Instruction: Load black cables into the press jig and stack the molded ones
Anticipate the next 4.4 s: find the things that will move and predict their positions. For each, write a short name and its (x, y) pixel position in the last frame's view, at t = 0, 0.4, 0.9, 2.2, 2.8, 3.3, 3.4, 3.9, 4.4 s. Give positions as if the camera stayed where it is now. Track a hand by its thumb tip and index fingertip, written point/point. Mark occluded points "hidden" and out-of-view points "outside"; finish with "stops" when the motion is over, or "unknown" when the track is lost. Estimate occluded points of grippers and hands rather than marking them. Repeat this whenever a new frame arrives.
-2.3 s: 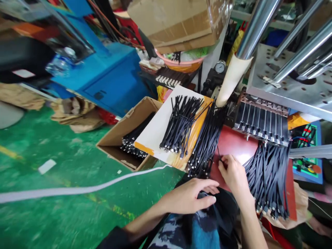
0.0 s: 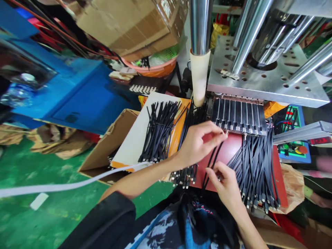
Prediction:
first pair of flat black cables: (213, 159) (224, 117) (222, 112) (223, 114) (221, 110) stops
second pair of flat black cables: hidden hidden hidden hidden (203, 184) (217, 171) (216, 170) (219, 189) (228, 186)
left hand: (227, 134)/(222, 138) (217, 100)/(217, 97) (211, 129)/(219, 126) (220, 105)/(223, 100) (202, 196)/(209, 183) (211, 193)/(215, 199) (215, 192)/(217, 196) (225, 186)/(226, 191) (225, 206)/(228, 218)
right hand: (206, 171)/(212, 183) (224, 122)/(228, 129) (219, 107)/(221, 110) (229, 104)/(226, 98) (211, 196)/(209, 201) (225, 185)/(226, 194) (225, 186)/(225, 195) (215, 223)/(215, 238) (230, 180)/(224, 184)

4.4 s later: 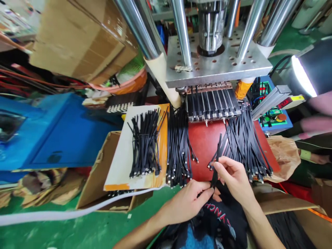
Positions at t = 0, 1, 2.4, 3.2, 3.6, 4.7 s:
second pair of flat black cables: (216, 169) (216, 159) (210, 102) (210, 102) (210, 101) (205, 100)
left hand: (216, 188)/(223, 198) (215, 149)/(215, 152) (207, 123)/(208, 113) (209, 106)/(206, 95) (201, 104)/(203, 95) (215, 178)/(222, 185)
right hand: (214, 163)/(213, 169) (212, 162)/(210, 162) (203, 98)/(204, 97) (211, 93)/(206, 90) (210, 104)/(207, 102) unknown

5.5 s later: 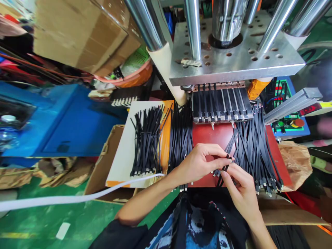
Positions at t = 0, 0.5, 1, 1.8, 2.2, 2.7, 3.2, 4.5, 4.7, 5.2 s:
third pair of flat black cables: (224, 168) (218, 166) (222, 109) (228, 103) (229, 103) (230, 104) (229, 101) (226, 104) stops
fourth pair of flat black cables: hidden hidden hidden hidden hidden hidden hidden (201, 168) (209, 167) (215, 186)
left hand: (233, 162)/(234, 164) (233, 155)/(224, 157) (221, 100)/(218, 102) (222, 124)/(228, 116) (226, 118)/(228, 113) (229, 125)/(229, 113) (235, 120)/(230, 103) (205, 176)/(209, 175) (211, 177)/(214, 182) (218, 176)/(223, 178)
right hand: (221, 174)/(220, 181) (218, 167)/(221, 177) (231, 131)/(242, 140) (222, 95)/(232, 102) (224, 93)/(229, 99) (226, 94)/(227, 98) (241, 110)/(230, 101) (219, 192)/(224, 200) (223, 181)/(226, 188) (219, 212)/(220, 217)

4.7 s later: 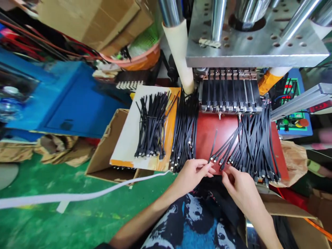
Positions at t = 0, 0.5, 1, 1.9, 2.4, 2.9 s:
fourth pair of flat black cables: (212, 154) (216, 171) (229, 161) (241, 154) (238, 147) (250, 94)
left hand: (214, 162)/(215, 168) (222, 161)/(224, 165) (226, 175)/(229, 176) (246, 142)/(245, 144) (258, 134)/(245, 139) (249, 87)/(243, 93)
right hand: (223, 169)/(225, 176) (218, 195)/(218, 199) (230, 155)/(227, 163) (247, 157)/(242, 154) (234, 144)/(234, 153) (268, 116)/(276, 128)

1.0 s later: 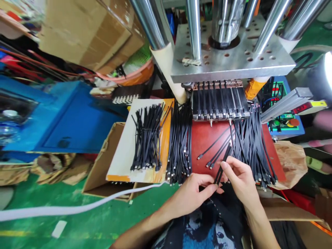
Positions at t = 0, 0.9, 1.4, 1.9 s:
fourth pair of flat black cables: (222, 168) (231, 161) (228, 154) (237, 101)
left hand: (220, 183)/(224, 183) (233, 150)/(233, 151) (242, 141)/(233, 146) (235, 94)/(231, 100)
right hand: (222, 162)/(220, 170) (239, 163)/(233, 160) (225, 151)/(226, 160) (252, 122)/(263, 132)

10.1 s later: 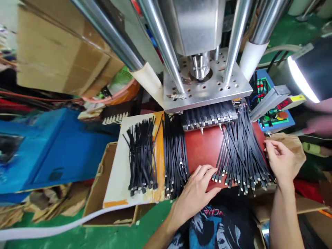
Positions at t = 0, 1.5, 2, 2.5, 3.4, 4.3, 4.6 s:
black plastic runner scrap: hidden hidden hidden hidden hidden (281, 141) (315, 158)
left hand: (218, 190)/(221, 172) (227, 184)/(223, 163) (228, 182)/(224, 163) (230, 180)/(224, 163) (224, 182)/(223, 167) (233, 206)/(230, 224) (236, 217)/(234, 229)

